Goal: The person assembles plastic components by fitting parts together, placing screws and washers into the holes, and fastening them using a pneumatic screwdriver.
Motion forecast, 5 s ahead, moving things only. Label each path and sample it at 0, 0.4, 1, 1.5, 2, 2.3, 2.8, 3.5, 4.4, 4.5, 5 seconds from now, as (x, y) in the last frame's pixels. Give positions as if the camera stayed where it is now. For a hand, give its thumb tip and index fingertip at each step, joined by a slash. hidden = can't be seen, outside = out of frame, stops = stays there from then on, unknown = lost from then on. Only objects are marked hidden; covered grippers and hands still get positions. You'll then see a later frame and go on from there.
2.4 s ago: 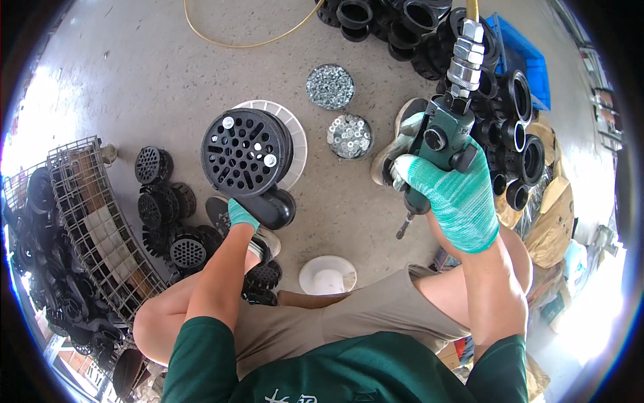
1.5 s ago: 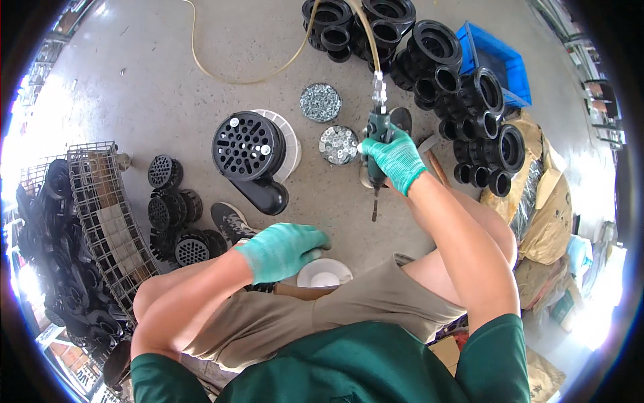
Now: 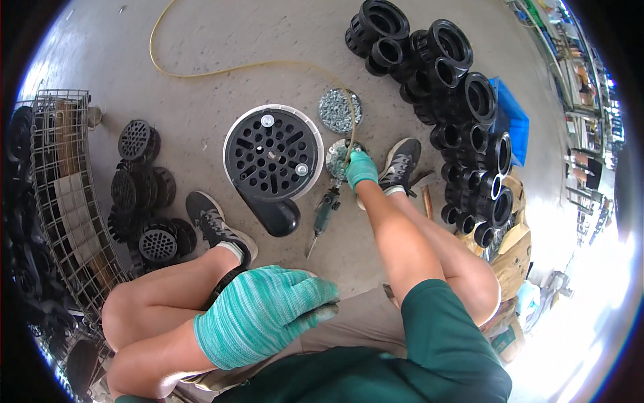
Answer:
green pneumatic screwdriver: (326, 210) (326, 210) (326, 210) (326, 210) (326, 210) (326, 210) (326, 210) (439, 164) (510, 173) (504, 174) (444, 151)
small silver screw: hidden hidden hidden (308, 236) (317, 271) (309, 279) (249, 245) (227, 206) (219, 236) (219, 237) (222, 205)
small metal washer: hidden hidden (359, 151) (313, 243) (325, 254) (318, 275) (248, 242) (228, 206) (220, 236) (220, 237) (224, 205)
left hand: (326, 315)/(328, 295) (331, 310)/(336, 294) (319, 252)/(318, 237) (306, 245)/(314, 225) (306, 281)/(311, 247) (308, 295)/(310, 262) (240, 254)/(229, 240) (215, 219)/(212, 198) (212, 251)/(224, 228) (210, 250)/(222, 227) (221, 214)/(227, 195)
right hand: (347, 162)/(350, 156) (350, 166)/(355, 158) (354, 155)/(360, 151) (320, 262)/(318, 241) (329, 266)/(330, 244) (323, 276)/(326, 248) (324, 217)/(331, 216) (423, 159)/(414, 147) (544, 104)/(525, 66) (540, 102)/(513, 67) (469, 92)/(457, 40)

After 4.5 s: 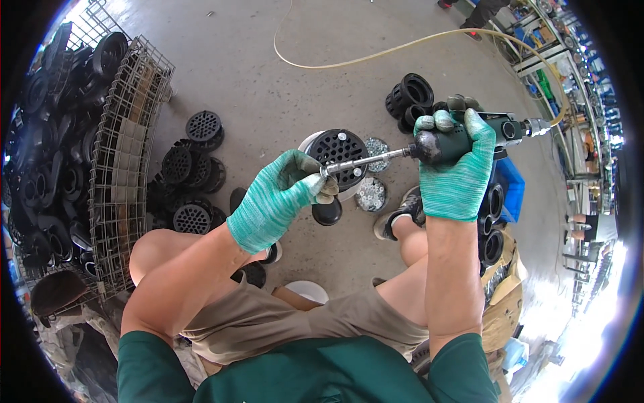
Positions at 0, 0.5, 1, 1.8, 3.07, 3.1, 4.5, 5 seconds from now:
green pneumatic screwdriver: (463, 139) (441, 130) (403, 127) (362, 129) (401, 128) (402, 129) (380, 145) (383, 139)
black pump housing with perforated cover: (336, 163) (336, 163) (336, 165) (324, 181) (338, 165) (338, 165) (331, 167) (332, 168)
left hand: (321, 173)/(321, 172) (314, 171)/(315, 165) (314, 163)/(319, 152) (325, 174)/(322, 148) (317, 166)/(318, 154) (317, 166)/(318, 154) (322, 173)/(315, 159) (323, 172)/(320, 162)
right hand: (472, 113)/(464, 105) (447, 110)/(447, 98) (377, 119)/(383, 105) (328, 137)/(328, 118) (378, 124)/(387, 107) (377, 126)/(386, 109) (351, 159)/(363, 126) (356, 149)/(367, 122)

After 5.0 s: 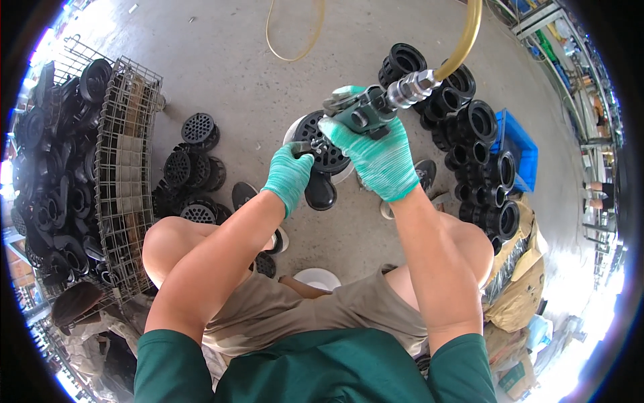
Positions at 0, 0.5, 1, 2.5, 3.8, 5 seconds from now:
green pneumatic screwdriver: (362, 113) (403, 113) (403, 118) (310, 103) (313, 105) (307, 106)
left hand: (313, 157)/(310, 146) (311, 150)/(310, 140) (317, 153)/(311, 139) (322, 157)/(312, 130) (325, 163)/(314, 130) (321, 163)/(313, 131)
right hand: (326, 128)/(336, 98) (389, 99)/(392, 97) (393, 105)/(393, 106) (286, 125)/(282, 107) (287, 129)/(283, 108) (281, 132)/(277, 111)

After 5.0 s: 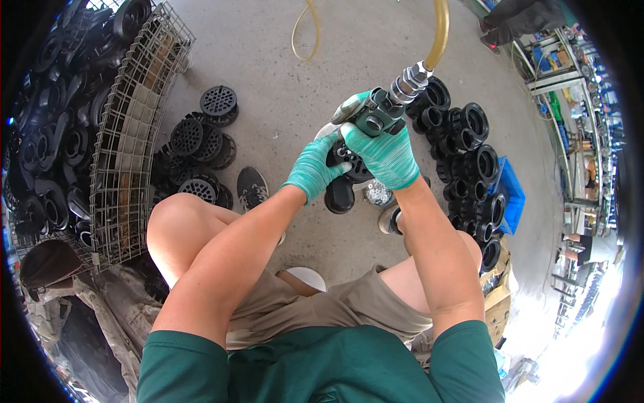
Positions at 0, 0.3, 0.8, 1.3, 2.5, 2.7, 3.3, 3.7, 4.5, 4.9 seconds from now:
green pneumatic screwdriver: (374, 116) (375, 109) (439, 101) (421, 98) (441, 148) (434, 151) (414, 130) (400, 123) (392, 119) (480, 131)
black pump housing with perforated cover: (348, 164) (351, 165) (362, 158) (363, 157) (361, 158) (359, 157) (357, 158) (351, 159) (355, 161) (360, 158)
left hand: (348, 168)/(347, 136) (348, 167)/(344, 145) (344, 160)/(340, 147) (345, 161)/(341, 147) (344, 160)/(342, 147) (344, 161)/(341, 147) (348, 164)/(345, 141) (348, 163)/(344, 137) (348, 163)/(347, 145) (341, 154)/(338, 145)
right hand: (343, 131)/(345, 110) (346, 126)/(347, 104) (402, 96)/(410, 82) (389, 98)/(393, 89) (407, 144)/(416, 127) (402, 149)/(409, 134) (376, 131)/(386, 110) (363, 126)/(371, 109) (359, 126)/(365, 103) (437, 121)/(450, 96)

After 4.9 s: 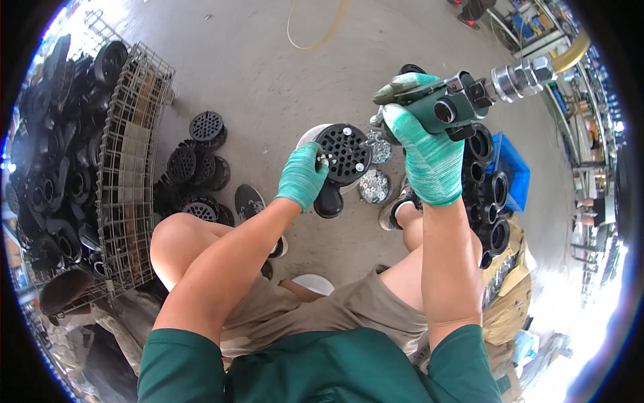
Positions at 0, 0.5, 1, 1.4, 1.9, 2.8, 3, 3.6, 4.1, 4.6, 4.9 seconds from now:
green pneumatic screwdriver: (440, 109) (503, 117) (529, 130) (516, 128) (514, 126) (432, 167) (422, 178) (418, 194) (412, 210) (371, 211) (341, 226)
left hand: (324, 159)/(319, 151) (337, 139)/(330, 125) (338, 131)/(327, 124) (341, 161)/(345, 150) (340, 164)/(343, 156) (349, 161)/(353, 153) (368, 185)/(367, 167) (388, 228)/(385, 218) (385, 254)/(381, 238) (321, 225)/(321, 199) (319, 211)/(321, 186)
right hand: (390, 110)/(399, 80) (445, 110)/(450, 93) (478, 113)/(482, 96) (467, 114)/(468, 99) (466, 115)/(467, 102) (417, 164)/(405, 156) (413, 165)/(397, 157) (383, 200)/(379, 184) (376, 216)/(382, 206) (353, 217)/(359, 216) (328, 236)/(337, 236)

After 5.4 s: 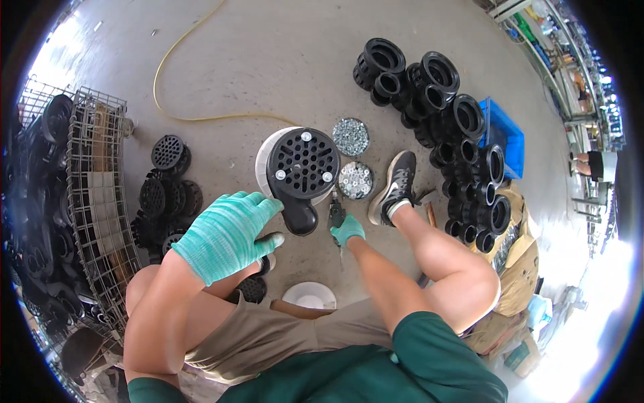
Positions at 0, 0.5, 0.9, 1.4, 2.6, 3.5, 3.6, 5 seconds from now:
black pump housing with perforated cover: (303, 169) (301, 172) (281, 167) (366, 31) (383, 47) hidden hidden hidden
left hand: (277, 241)/(277, 209) (282, 229)/(276, 201) (278, 229)/(264, 214) (297, 249)/(288, 236) (306, 260)/(299, 247) (94, 224)/(77, 198) (97, 233)/(83, 211) (40, 250)/(47, 249)
right hand: (333, 228)/(344, 221) (322, 209)/(302, 206) (319, 185)/(312, 175) (385, 57)/(396, 62) (394, 74)/(404, 69) (379, 159)/(378, 150) (377, 157)/(376, 149) (390, 173)/(393, 160)

